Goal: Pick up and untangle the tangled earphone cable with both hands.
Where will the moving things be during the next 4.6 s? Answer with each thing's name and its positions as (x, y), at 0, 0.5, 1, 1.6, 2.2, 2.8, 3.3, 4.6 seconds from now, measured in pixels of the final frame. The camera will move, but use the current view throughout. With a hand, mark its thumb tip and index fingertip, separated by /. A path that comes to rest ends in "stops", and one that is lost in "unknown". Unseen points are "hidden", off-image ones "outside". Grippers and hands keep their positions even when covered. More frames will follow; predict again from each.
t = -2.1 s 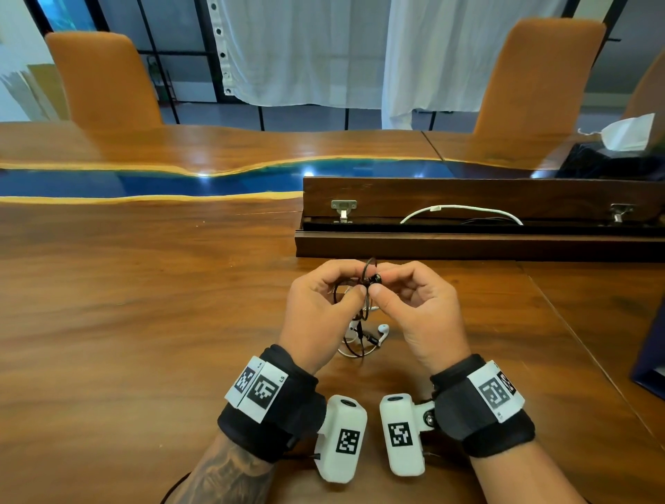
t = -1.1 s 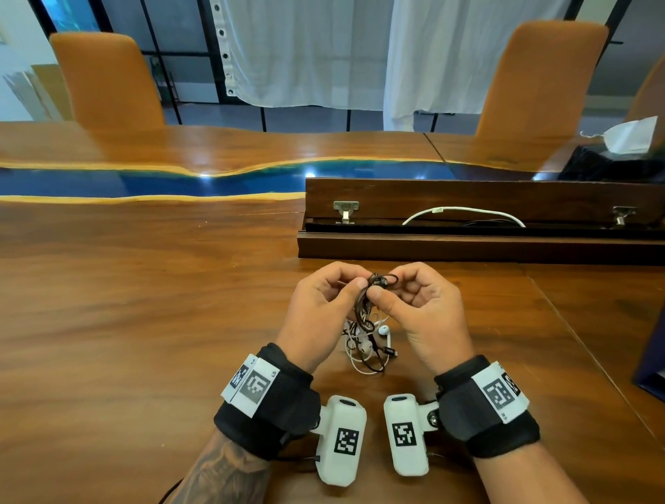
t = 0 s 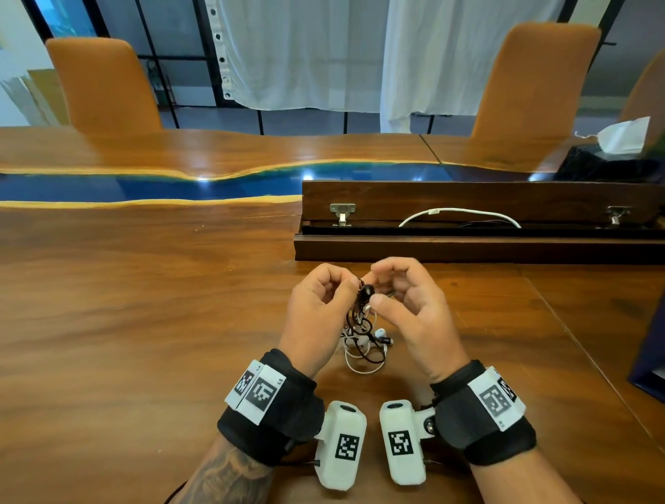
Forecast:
tangled black and white earphones: (364, 327) (360, 330) (360, 332) (359, 336) (360, 322) (375, 313) (367, 322) (368, 312)
left hand: (351, 277)/(357, 285) (350, 277)/(356, 289) (351, 279)/(356, 289) (359, 286)/(359, 294) (334, 281)/(333, 269) (361, 290)/(360, 283) (357, 286)/(364, 278) (359, 288)/(367, 288)
right hand: (373, 299)/(369, 277) (365, 301)/(371, 286) (368, 301)/(367, 281) (368, 306)/(371, 293) (381, 287)/(382, 280) (384, 279)/(375, 267) (377, 289)/(378, 282) (386, 269)/(383, 271)

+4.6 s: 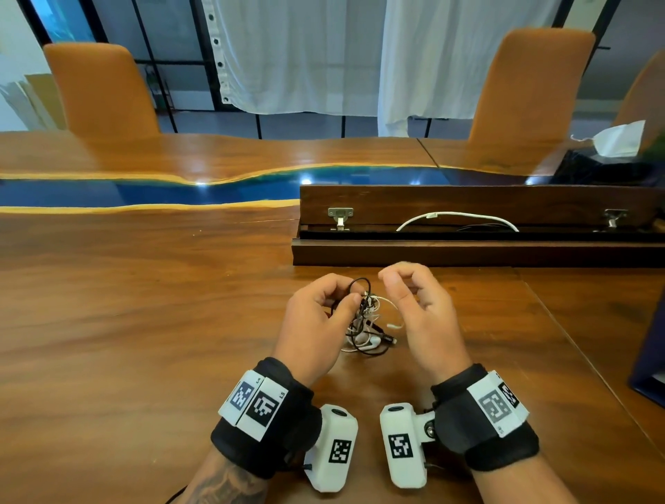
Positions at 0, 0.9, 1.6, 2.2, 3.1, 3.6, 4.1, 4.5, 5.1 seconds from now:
tangled black and white earphones: (366, 319) (360, 320) (370, 313) (361, 305) (370, 317) (351, 317) (358, 328) (362, 338) (354, 345)
left hand: (357, 294)/(365, 294) (343, 286)/(346, 277) (351, 306)/(361, 301) (352, 292)/(348, 296) (359, 296)/(351, 305) (346, 285)/(357, 293) (343, 288)/(352, 274) (364, 294)/(350, 289) (348, 281)/(360, 260)
right hand: (384, 275)/(381, 277) (385, 288)/(380, 290) (399, 282)/(388, 278) (397, 284)/(382, 284) (400, 278)/(394, 271) (361, 299)/(370, 271) (378, 290)/(370, 280) (366, 300)/(362, 287) (358, 305)/(355, 283)

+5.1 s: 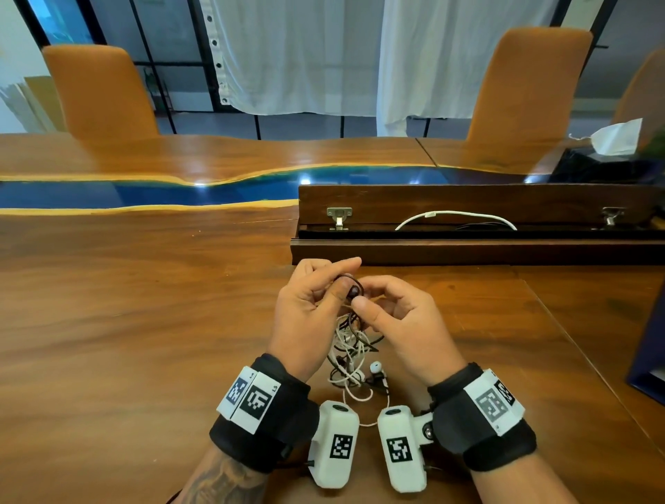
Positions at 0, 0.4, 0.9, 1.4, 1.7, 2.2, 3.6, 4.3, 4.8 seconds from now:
tangled black and white earphones: (352, 343) (365, 341) (366, 331) (377, 346) (367, 311) (364, 323) (367, 315) (355, 303) (353, 301)
left hand: (345, 280)/(358, 259) (353, 288)/(357, 281) (343, 286)/(351, 280) (366, 314)/(369, 294) (342, 289)/(350, 292) (349, 282)/(363, 280) (326, 272)/(343, 256) (344, 282)/(348, 283) (341, 280)/(349, 285)
right hand: (356, 303)/(352, 281) (365, 298)/(370, 285) (392, 272)/(387, 267) (397, 273)/(389, 265) (409, 266)/(408, 245) (368, 294)/(368, 285) (399, 274)/(398, 267) (373, 288)/(372, 282) (373, 291)/(360, 288)

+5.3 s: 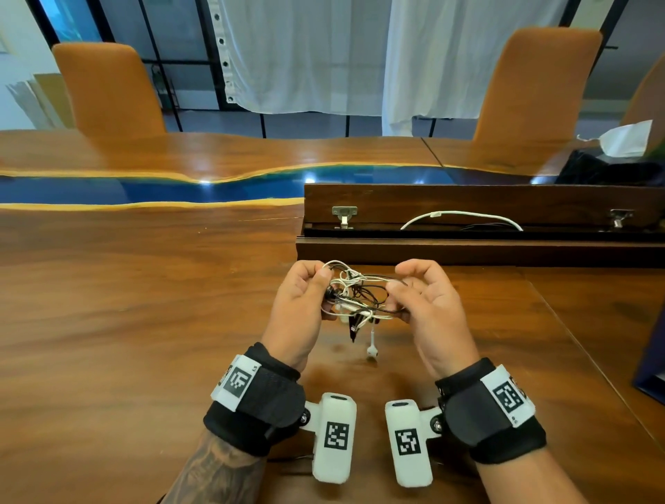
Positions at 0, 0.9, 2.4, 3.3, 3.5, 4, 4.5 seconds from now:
tangled black and white earphones: (356, 298) (355, 284) (357, 289) (379, 294) stops
left hand: (324, 270)/(333, 276) (321, 264)/(334, 270) (331, 267)/(343, 272) (370, 296)/(368, 270) (377, 297)/(374, 272) (365, 291)/(367, 272) (357, 288)/(372, 272)
right hand: (391, 285)/(394, 271) (404, 265)/(403, 262) (371, 296)/(365, 283) (386, 282)/(381, 282) (385, 284)/(371, 283) (381, 285)/(370, 276) (387, 281)/(376, 275)

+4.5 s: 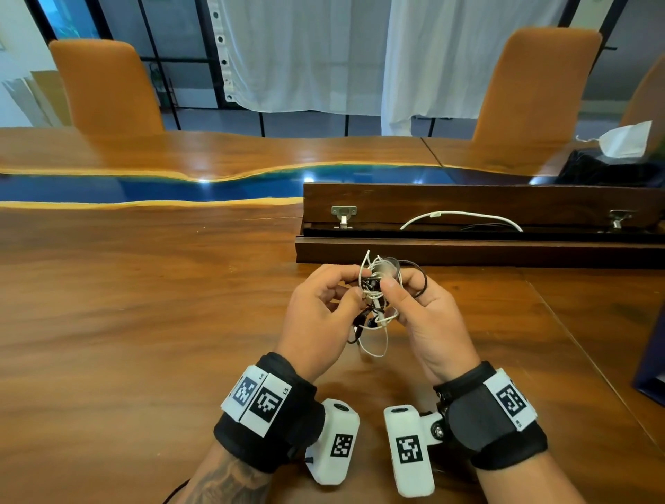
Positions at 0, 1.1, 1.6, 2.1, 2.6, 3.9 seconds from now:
tangled black and white earphones: (378, 295) (382, 294) (381, 291) (390, 291) (386, 280) (372, 281)
left hand: (357, 289)/(373, 273) (357, 281)/(369, 269) (360, 280)/(363, 288) (356, 297)/(377, 279) (372, 282)/(359, 266) (315, 257)/(330, 269)
right hand: (388, 281)/(376, 276) (387, 285)/(381, 281) (390, 276)/(379, 273) (407, 271)/(395, 268) (387, 285)/(390, 269) (409, 275)/(407, 267)

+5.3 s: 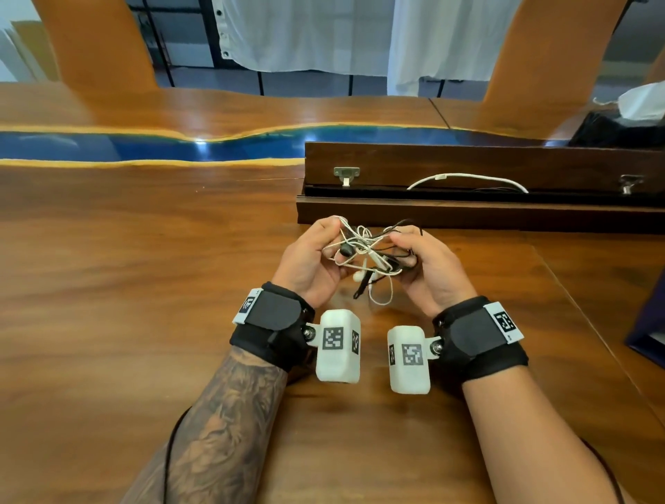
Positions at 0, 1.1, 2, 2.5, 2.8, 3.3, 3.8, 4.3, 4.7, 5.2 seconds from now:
tangled black and white earphones: (367, 255) (362, 251) (334, 242) (343, 250) (342, 247) (345, 248) (369, 251) (363, 276) (369, 279) (368, 274)
left hand: (336, 224)/(345, 226) (347, 238)/(354, 233) (323, 227)/(334, 219) (336, 225)/(353, 226) (335, 225)/(349, 222) (341, 224)/(348, 223) (351, 244)/(369, 230) (370, 239)/(367, 239) (368, 235)/(365, 241) (349, 236)/(347, 232)
right hand: (388, 235)/(390, 239) (397, 237)/(379, 232) (383, 247)/(374, 243) (394, 231)/(387, 224) (381, 229)/(362, 233) (376, 244)/(376, 229) (386, 235)/(381, 231) (372, 246)/(368, 246) (372, 248)/(366, 245) (375, 243)/(371, 239)

